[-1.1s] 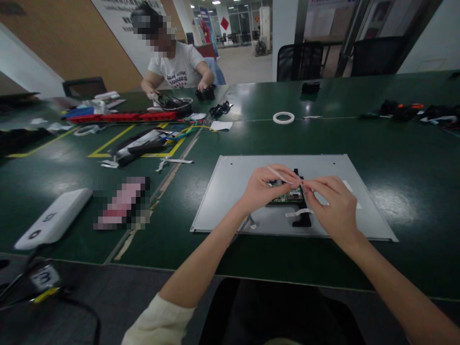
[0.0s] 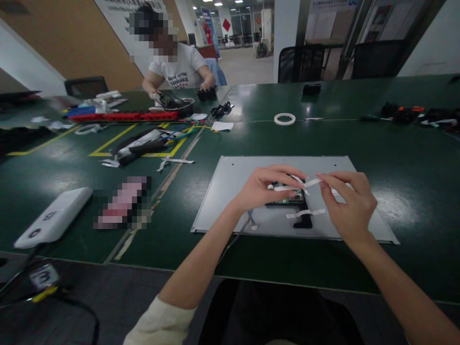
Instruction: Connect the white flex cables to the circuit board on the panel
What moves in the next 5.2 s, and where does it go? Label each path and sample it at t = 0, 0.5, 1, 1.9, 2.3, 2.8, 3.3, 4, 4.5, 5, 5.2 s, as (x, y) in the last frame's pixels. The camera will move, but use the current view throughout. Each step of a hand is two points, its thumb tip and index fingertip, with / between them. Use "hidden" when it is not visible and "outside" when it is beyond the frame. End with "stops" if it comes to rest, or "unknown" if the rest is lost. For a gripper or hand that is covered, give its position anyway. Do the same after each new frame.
crinkled white tape strip: (311, 183) (315, 182) (286, 175) (301, 183) (301, 182) (299, 179) (300, 186) (228, 147) hidden hidden hidden
white flex cable: (286, 189) (282, 189) (296, 180) hidden hidden (293, 177) (293, 177) (293, 177) (293, 176) (292, 169) (291, 165)
left hand: (297, 198)/(304, 189) (298, 199)/(301, 196) (287, 170)/(286, 160) (303, 187)/(308, 179) (296, 178)/(301, 176) (299, 184)/(305, 172) (301, 184)/(304, 184) (227, 148)/(227, 139) (191, 152)/(193, 148) (278, 124)/(280, 113) (286, 119)/(286, 113)
right hand: (325, 185)/(318, 177) (326, 184)/(325, 165) (309, 194)/(307, 178) (309, 192)/(303, 188) (307, 192)/(305, 183) (308, 192)/(317, 165) (303, 194)/(307, 173) (303, 199)/(297, 195) (306, 196)/(299, 193) (308, 186)/(302, 182) (307, 183)/(299, 179)

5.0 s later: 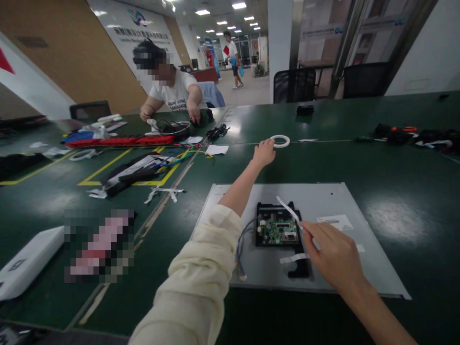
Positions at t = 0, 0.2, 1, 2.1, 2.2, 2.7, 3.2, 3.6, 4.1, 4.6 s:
white tape roll: (280, 141) (279, 139) (310, 183) (325, 260) (323, 261) (315, 260) (319, 233) (324, 228) (330, 225) (334, 219)
straight white tape strip: hidden hidden hidden hidden hidden hidden (290, 229) (293, 225) (298, 223) (300, 218)
white flex cable: (289, 210) (289, 204) (296, 227) stops
left hand: (274, 151)/(276, 141) (283, 145)/(282, 138) (310, 189)/(314, 189) (294, 261)/(302, 254) (294, 263)/(301, 257) (294, 263)/(305, 241) (287, 232)/(292, 227) (286, 232)/(293, 224) (286, 223)/(284, 212) (281, 219)/(285, 215)
right hand: (307, 235)/(300, 227) (305, 230)/(296, 224) (322, 220)/(340, 192) (360, 264)/(354, 283) (355, 264)/(352, 283) (344, 264)/(342, 277) (319, 258)/(320, 257) (321, 249)/(323, 249) (321, 238)/(326, 236) (324, 233)/(323, 226)

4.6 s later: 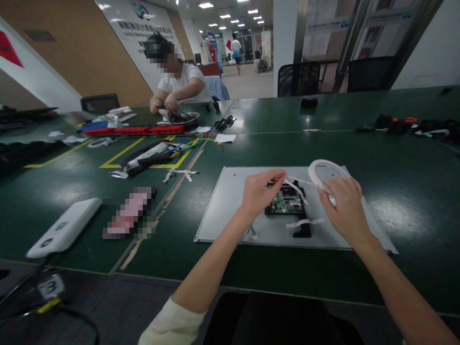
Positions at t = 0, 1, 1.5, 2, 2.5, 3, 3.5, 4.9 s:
white tape roll: (329, 181) (319, 189) (323, 184) (323, 176) (340, 170) (346, 167) (324, 175) (319, 175)
straight white tape strip: (300, 180) (290, 176) (292, 174) (299, 173) (301, 174) (298, 177) (292, 183) (297, 194)
left hand: (285, 179)/(288, 177) (275, 171)/(277, 170) (276, 173)/(279, 171) (275, 171)/(277, 170) (274, 173)/(278, 170) (277, 179)/(278, 164) (302, 197)/(302, 194) (307, 195)/(307, 206)
right hand: (321, 192)/(320, 189) (320, 192)/(316, 187) (325, 187)/(318, 185) (326, 186)/(319, 178) (328, 187)/(326, 176) (329, 190)/(323, 176) (313, 197)/(307, 186) (312, 201)/(308, 192)

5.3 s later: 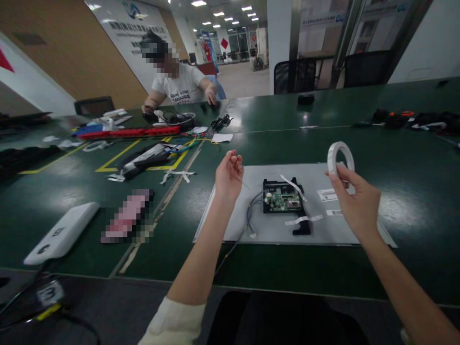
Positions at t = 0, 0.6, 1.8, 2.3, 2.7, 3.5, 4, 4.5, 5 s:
white tape roll: (341, 164) (307, 150) (296, 143) stops
straight white tape strip: (241, 174) (251, 178) (278, 169) (285, 176) (282, 179) (320, 159) (313, 159) (290, 171) (290, 171)
gray panel with circuit board: (288, 201) (288, 201) (288, 201) (288, 201) (288, 201) (292, 200) (298, 199) stops
left hand: (233, 153)/(235, 153) (258, 162)/(262, 160) (274, 170)/(274, 153) (279, 170)/(291, 179) (288, 180)/(293, 181) (236, 194)/(230, 180) (245, 194)/(242, 183) (300, 176)/(308, 174) (271, 165)/(273, 161)
right hand: (335, 178)/(332, 168) (305, 156)/(305, 157) (283, 183)/(282, 184) (291, 190)/(286, 188) (287, 196)/(282, 189) (317, 173)/(316, 163) (311, 177)/(309, 160) (298, 192)/(301, 162) (299, 190)/(309, 157)

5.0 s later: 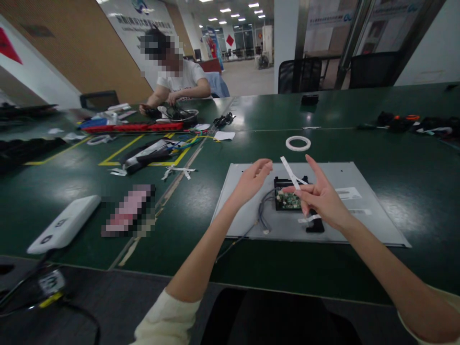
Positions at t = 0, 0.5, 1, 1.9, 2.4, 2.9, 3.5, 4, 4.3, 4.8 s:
straight white tape strip: (290, 172) (292, 173) (293, 176) (279, 174) (279, 179) (277, 175) (276, 176) (276, 179) (275, 177) (282, 185)
gray wire cable: (256, 223) (248, 201) (256, 220) stops
left hand: (271, 165)/(273, 161) (244, 208)/(252, 191) (298, 178)/(306, 181) (254, 169)/(286, 162) (288, 185)/(299, 180) (291, 186)/(298, 176) (282, 178)/(268, 153) (274, 171)/(267, 155) (278, 175)/(276, 160) (283, 180)/(285, 174)
right hand: (298, 192)/(309, 159) (298, 192)/(309, 160) (292, 198)/(300, 166) (288, 197)/(278, 195) (282, 206)/(276, 193) (286, 195)/(279, 197) (286, 196)/(280, 198) (286, 197)/(279, 196) (290, 194)/(298, 169) (294, 199)/(286, 178)

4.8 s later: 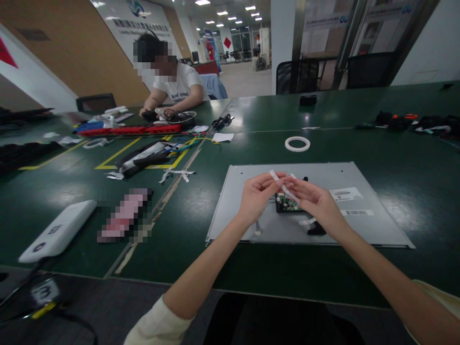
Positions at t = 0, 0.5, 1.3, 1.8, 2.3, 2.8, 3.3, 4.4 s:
straight white tape strip: (283, 187) (281, 183) (287, 195) (283, 189) (282, 178) (279, 185) (278, 180) (276, 181)
left hand: (284, 182)/(286, 176) (272, 174)/(277, 161) (288, 188)/(291, 184) (284, 184)/(288, 181) (274, 177)/(272, 160) (286, 185)/(293, 185) (286, 185)/(286, 168) (279, 179)/(286, 179)
right hand: (295, 201)/(287, 180) (290, 199)/(284, 199) (288, 197)/(282, 189) (293, 202)/(285, 188) (293, 195)/(286, 195) (289, 198)/(283, 192) (289, 198)/(283, 204) (285, 201)/(281, 212)

